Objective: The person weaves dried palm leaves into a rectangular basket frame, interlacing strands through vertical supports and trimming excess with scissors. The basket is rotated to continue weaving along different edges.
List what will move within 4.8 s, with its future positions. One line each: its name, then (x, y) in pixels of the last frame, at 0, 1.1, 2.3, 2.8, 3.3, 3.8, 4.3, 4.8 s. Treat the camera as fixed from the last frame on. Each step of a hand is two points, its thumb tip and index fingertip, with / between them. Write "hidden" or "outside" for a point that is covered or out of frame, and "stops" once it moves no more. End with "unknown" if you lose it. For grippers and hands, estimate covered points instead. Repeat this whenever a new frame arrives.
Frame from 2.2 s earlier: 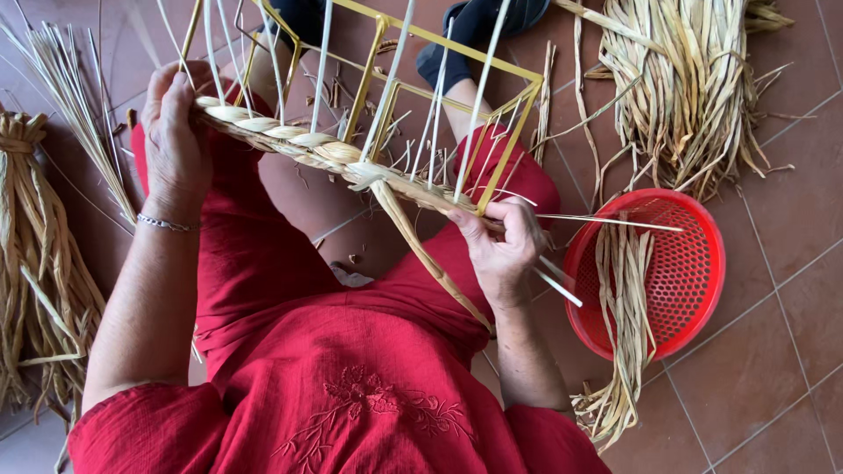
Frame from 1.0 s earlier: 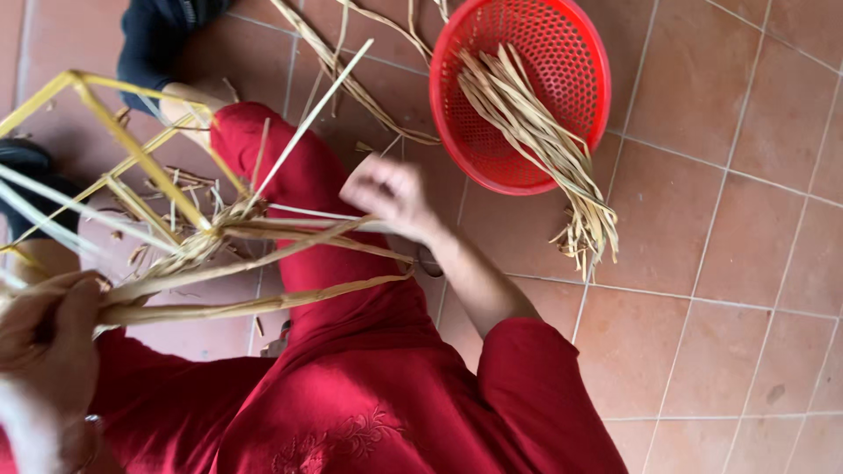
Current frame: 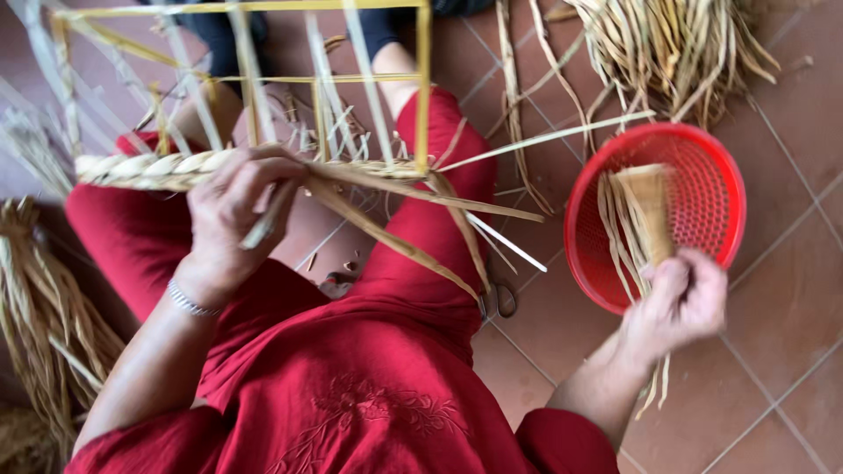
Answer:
yellow wire basket frame with woven strands: (257, 112) (249, 91) (261, 103) (244, 99) (260, 84) (255, 86) (244, 90) (252, 94)
single dried palm leaf strand: (653, 221) (464, 157) (454, 198) hidden hidden hidden hidden hidden
left hand: (300, 174)/(296, 171) (325, 203)/(324, 183) (349, 152)/(346, 119) (347, 181)/(351, 150) (330, 149)/(314, 125) (321, 146)/(310, 131) (360, 179)/(348, 144) (353, 178)/(336, 172)
right hand: (685, 253)/(689, 245) (354, 154)/(370, 157) (379, 220)/(398, 212) (424, 149)/(419, 135) (377, 124)/(390, 127) (362, 131)/(362, 94) (384, 165)/(362, 154) (405, 150)/(409, 153)

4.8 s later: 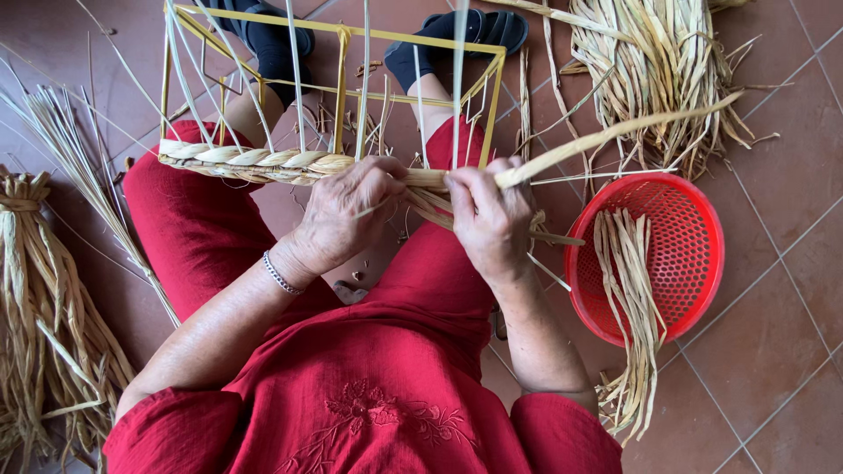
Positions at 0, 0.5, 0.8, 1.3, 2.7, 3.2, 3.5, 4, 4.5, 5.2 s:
left hand: (402, 195)/(391, 188) (409, 168)/(403, 114) (418, 171)/(403, 167) (424, 186)/(423, 178) (434, 199)/(424, 179) (434, 202)/(442, 178) (427, 210)/(430, 190) (428, 177)/(415, 167) (428, 170)/(422, 149) (432, 163)/(429, 156)
right hand: (452, 175)/(459, 179) (489, 235)/(497, 222) (538, 240)/(560, 219) (451, 222)/(464, 214) (480, 143)/(470, 125) (457, 216)/(462, 208) (454, 187)/(476, 167) (459, 228)/(466, 223) (439, 257)/(470, 234) (484, 184)/(493, 184)

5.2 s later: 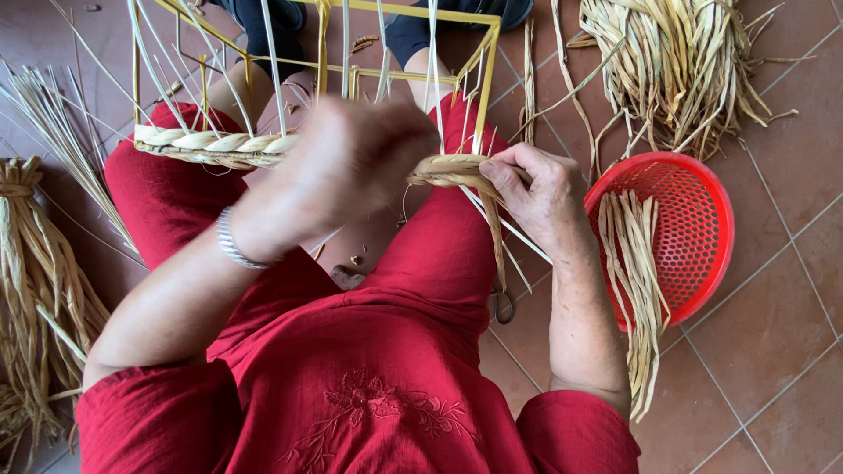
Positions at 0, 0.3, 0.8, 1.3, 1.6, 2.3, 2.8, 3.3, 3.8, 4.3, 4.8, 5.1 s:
yellow wire basket frame with woven strands: (310, 95) (308, 97) (315, 94) (312, 91) (309, 92) (314, 99) (317, 98) (304, 95) (307, 91) (311, 97) (325, 109) (321, 96)
left hand: (427, 142)/(423, 135) (442, 152)/(432, 150) (450, 203)/(435, 176) (435, 183)/(438, 168) (439, 168)/(435, 149) (457, 187)/(467, 167) (463, 175)/(459, 161) (453, 166)/(448, 147) (448, 193)/(454, 150) (298, 160)/(293, 136) (310, 161)/(305, 137) (301, 134)/(294, 113)
right hand: (484, 164)/(493, 165) (496, 179)/(499, 163) (511, 157)/(511, 147) (469, 164)/(490, 149) (469, 176)/(495, 183) (509, 245)/(527, 225) (563, 150)/(566, 153) (493, 124)/(483, 95) (499, 140)/(489, 112) (561, 154)/(543, 158) (579, 168)/(570, 165) (663, 212)/(642, 215)

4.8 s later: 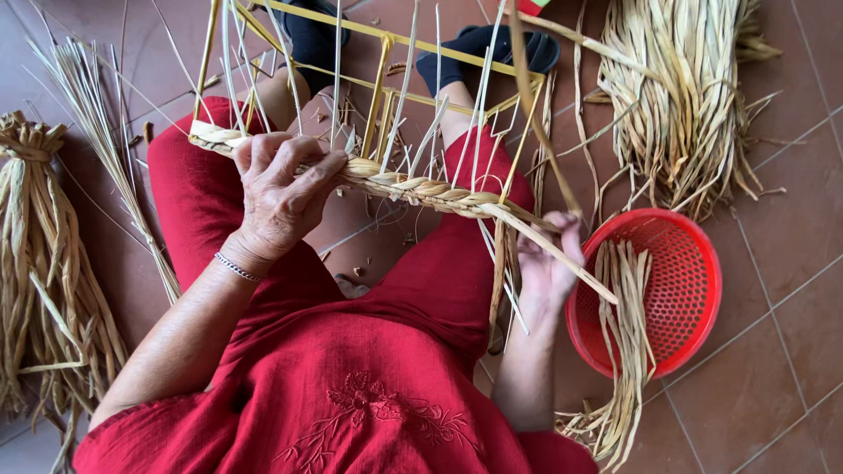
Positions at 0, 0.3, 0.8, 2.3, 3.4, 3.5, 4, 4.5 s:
yellow wire basket frame with woven strands: (362, 132) (361, 120) (350, 122) (344, 107) (344, 93) (350, 102) (388, 128) (392, 129)
left hand: (344, 177)/(346, 157) (342, 153)/(342, 134) (348, 115)/(345, 114) (499, 183)/(485, 175) (241, 115)/(211, 83) (257, 123)/(229, 88) (305, 148)/(314, 136) (318, 211)/(327, 167)
right hand: (584, 218)/(577, 214) (656, 269)/(637, 270) (578, 202)/(568, 195) (514, 177)/(503, 169) (465, 80)/(447, 75) (461, 86)/(440, 80) (479, 136)/(489, 106) (422, 196)/(412, 173)

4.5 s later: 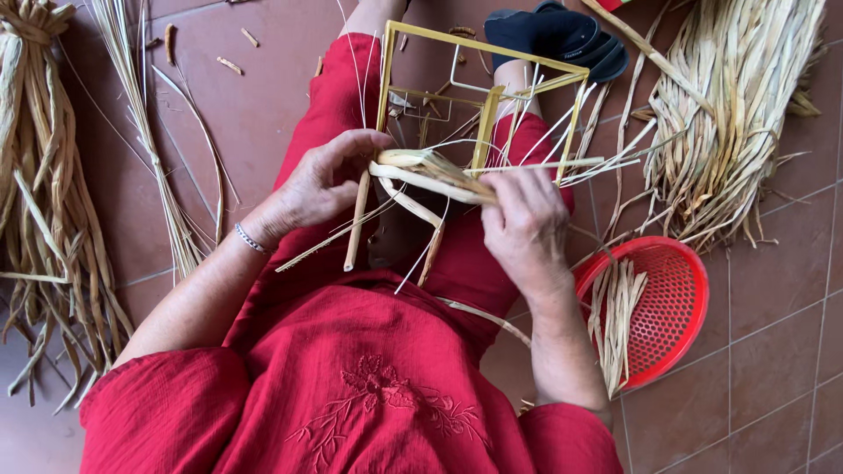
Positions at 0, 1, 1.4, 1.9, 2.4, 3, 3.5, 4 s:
yellow wire basket frame with woven strands: (474, 118) (474, 113) (485, 124) (482, 125) (483, 132) (473, 141) (483, 135) (482, 131)
left hand: (370, 185)/(391, 141) (371, 135)/(398, 131) (365, 140)/(388, 136) (361, 142)/(385, 130) (366, 143)/(388, 138) (361, 148)/(379, 143) (364, 161)/(383, 146) (361, 177)/(381, 112)
right hand: (487, 196)/(485, 171) (394, 214)/(388, 184) (448, 237)/(433, 233) (425, 155)/(428, 111) (486, 165)/(494, 163) (550, 175)/(545, 170) (572, 155)/(586, 141) (410, 232)/(413, 207)

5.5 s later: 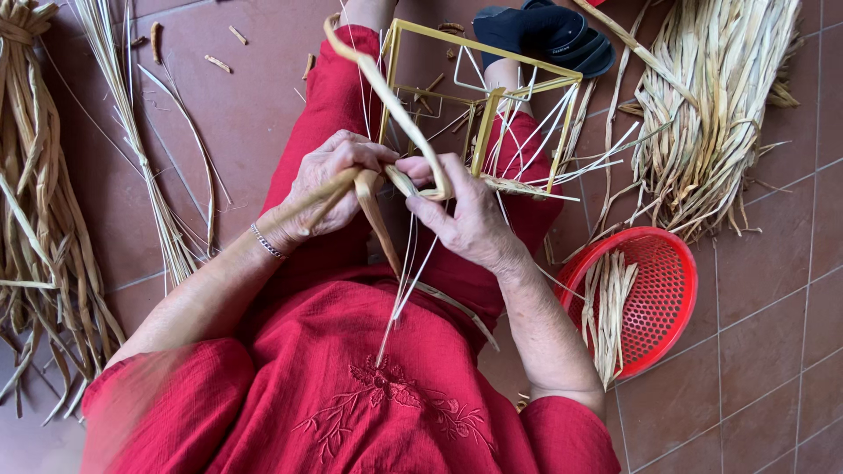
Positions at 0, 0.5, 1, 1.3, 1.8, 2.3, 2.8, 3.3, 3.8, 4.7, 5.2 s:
left hand: (392, 174)/(378, 162) (308, 72)/(354, 113) (161, 55)/(262, 19) (318, 213)/(350, 133) (393, 161)/(406, 132) (407, 173)/(415, 153) (416, 186)/(422, 144) (410, 160)/(405, 154) (412, 111)/(416, 118) (431, 96)/(433, 95) (390, 167)/(413, 144)
right hand: (412, 203)/(414, 171) (401, 258)/(390, 251) (380, 281)/(368, 273) (366, 315)/(357, 303) (316, 318)/(288, 308) (559, 219)/(564, 213) (431, 174)/(439, 139) (431, 175)/(438, 177) (415, 193)/(423, 177) (375, 225)/(389, 220) (399, 235)/(401, 226)

